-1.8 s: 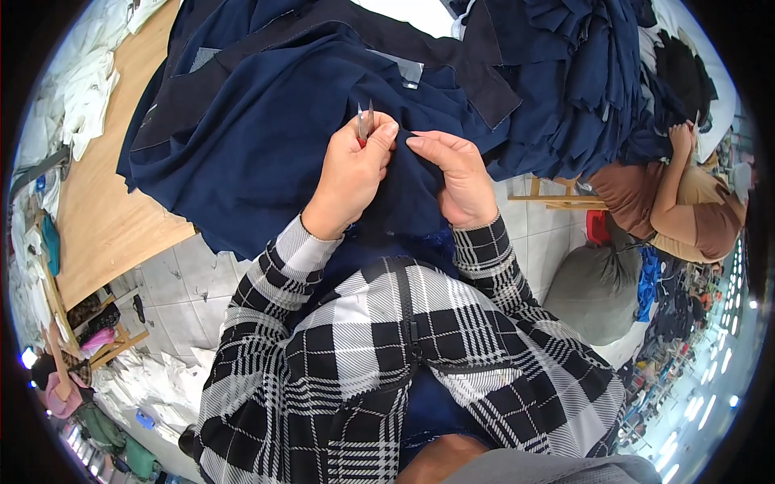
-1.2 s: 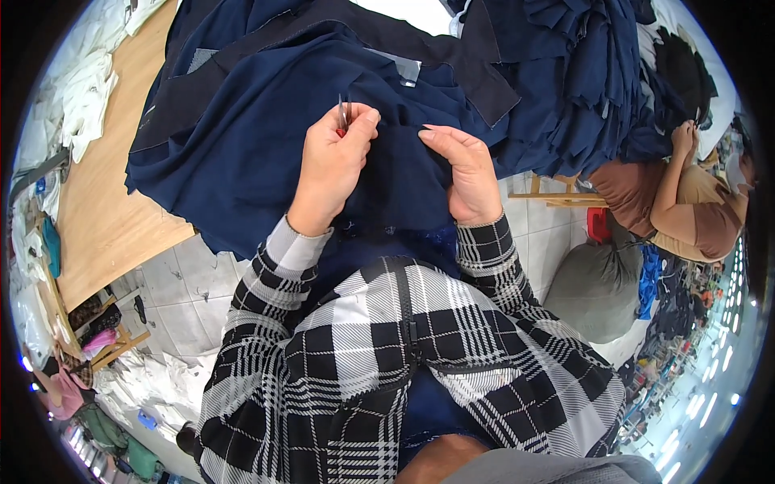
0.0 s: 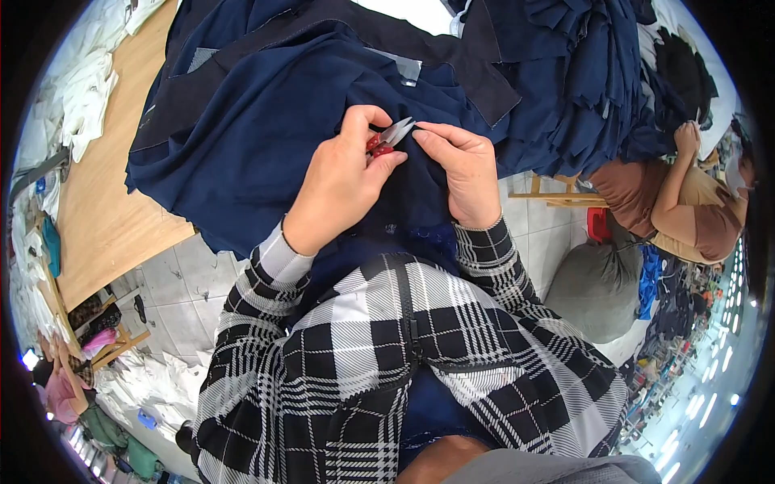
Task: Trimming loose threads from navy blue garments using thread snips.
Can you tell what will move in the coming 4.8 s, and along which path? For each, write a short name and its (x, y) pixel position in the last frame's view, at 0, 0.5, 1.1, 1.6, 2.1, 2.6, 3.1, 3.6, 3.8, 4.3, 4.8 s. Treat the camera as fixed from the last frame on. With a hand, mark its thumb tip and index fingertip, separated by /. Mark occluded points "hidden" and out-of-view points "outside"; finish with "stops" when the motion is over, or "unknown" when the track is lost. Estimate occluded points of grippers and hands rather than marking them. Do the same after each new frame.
red-handled thread snips: (386, 138) (382, 130) (363, 141) (360, 121) (354, 110) (348, 107) (376, 140) (388, 142) (385, 143) (363, 113) (376, 114)
navy blue garment: (297, 137) (295, 137) (292, 133) (287, 124) (286, 125) (281, 124) (289, 128) (293, 128) stops
left hand: (395, 152)/(378, 122) (405, 134)/(399, 128) (390, 118)/(384, 148) (398, 144)/(398, 136) (393, 122)/(390, 131) (380, 122)/(377, 100) (388, 157)/(373, 133) (402, 157)/(385, 135) (400, 157)/(385, 138) (403, 126)/(402, 129) (410, 122)/(408, 132)
right hand: (422, 135)/(413, 124) (415, 143)/(406, 133) (411, 145)/(402, 139) (423, 139)/(413, 129) (422, 137)/(412, 123) (421, 140)/(404, 122) (422, 143)/(406, 114) (422, 148)/(407, 115) (419, 148)/(410, 101) (424, 137)/(434, 82) (422, 145)/(431, 86)

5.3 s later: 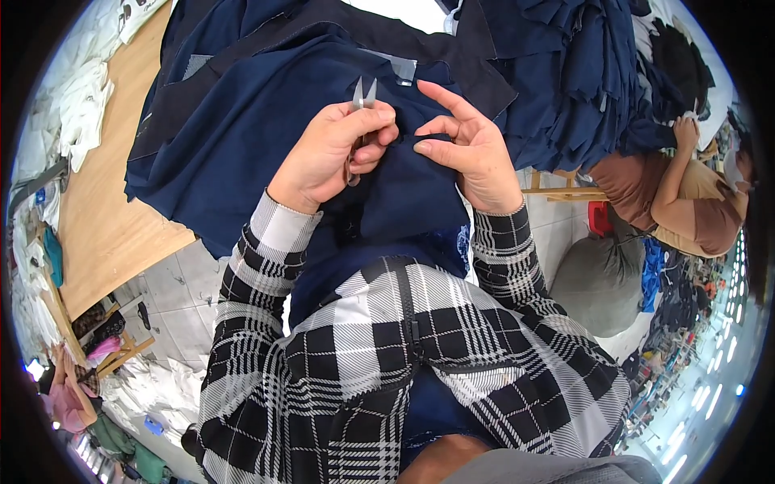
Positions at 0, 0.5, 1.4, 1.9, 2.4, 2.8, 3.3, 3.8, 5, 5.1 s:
red-handled thread snips: (360, 119) (351, 104) (363, 111) (367, 135) (384, 144) (363, 122) (382, 158) (399, 166) (377, 146) (389, 140)
navy blue garment: (292, 129) (287, 127) (288, 129) (278, 122) (284, 129) (276, 122) (299, 131) (304, 132) (295, 136) (293, 136)
left hand: (391, 111)/(392, 124) (391, 108)/(394, 117) (398, 117)/(394, 133) (381, 151)/(372, 122) (399, 163)/(376, 138) (383, 142)/(374, 113) (399, 150)/(402, 133) (398, 154)/(416, 137) (404, 139)/(406, 127) (409, 136)/(409, 126)
right hand: (422, 147)/(422, 89) (424, 143)/(421, 90) (425, 151)/(415, 115) (425, 146)/(411, 108) (422, 153)/(407, 109) (421, 150)/(421, 84) (436, 122)/(434, 110) (448, 119)/(444, 97) (436, 124)/(439, 95) (432, 126)/(438, 97)

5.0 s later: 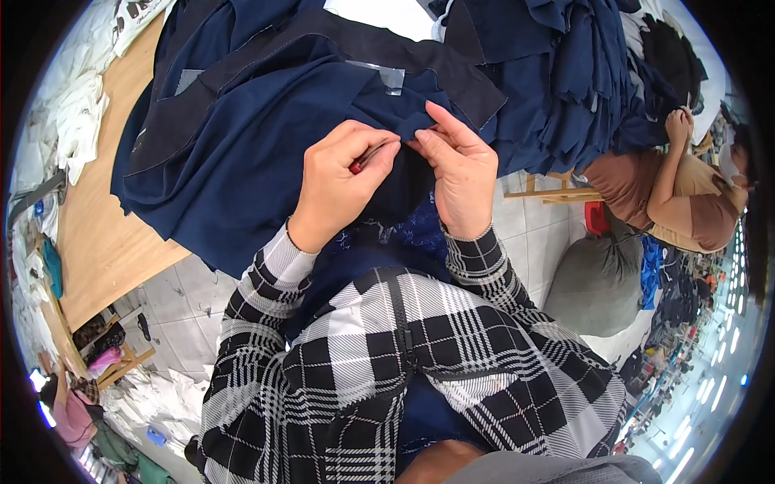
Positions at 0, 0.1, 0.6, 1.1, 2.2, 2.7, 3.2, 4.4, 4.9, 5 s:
red-handled thread snips: (366, 159) (378, 152) (388, 138) (372, 139) (360, 162) (378, 152) (348, 129) (346, 125) (355, 125) (354, 126)
left hand: (392, 151)/(394, 139) (397, 147)/(397, 137) (395, 140)/(389, 135) (393, 138)/(390, 137) (386, 160)/(383, 154) (397, 147)/(393, 128) (380, 129)/(383, 130) (383, 125)/(385, 134) (389, 127)/(390, 136) (388, 125)/(391, 135)
right hand: (423, 134)/(426, 105) (420, 137)/(425, 107) (415, 140)/(423, 108) (417, 138)/(425, 108) (419, 135)/(418, 112) (424, 134)/(422, 110) (412, 143)/(405, 135) (425, 141)/(415, 135) (416, 147)/(407, 136) (418, 145)/(409, 135)

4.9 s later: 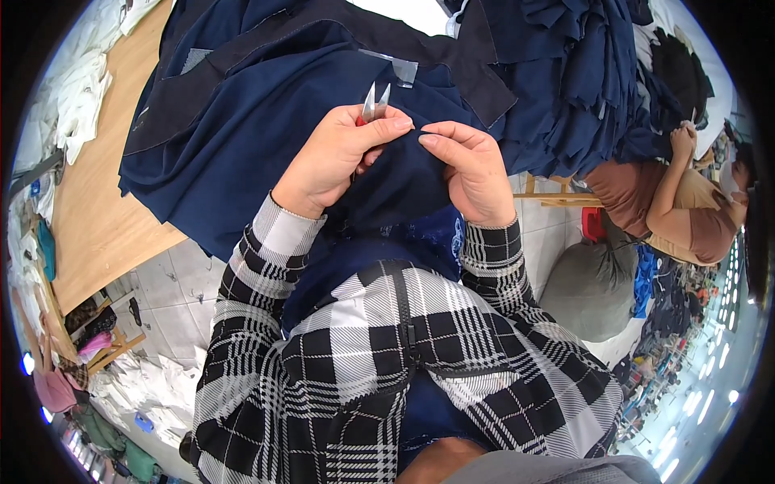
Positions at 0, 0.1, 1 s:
left hand: (405, 118)/(405, 127) (404, 116)/(406, 126) (412, 155)/(400, 145)
right hand: (431, 139)/(422, 128) (433, 138)/(423, 127) (428, 131)/(433, 115)

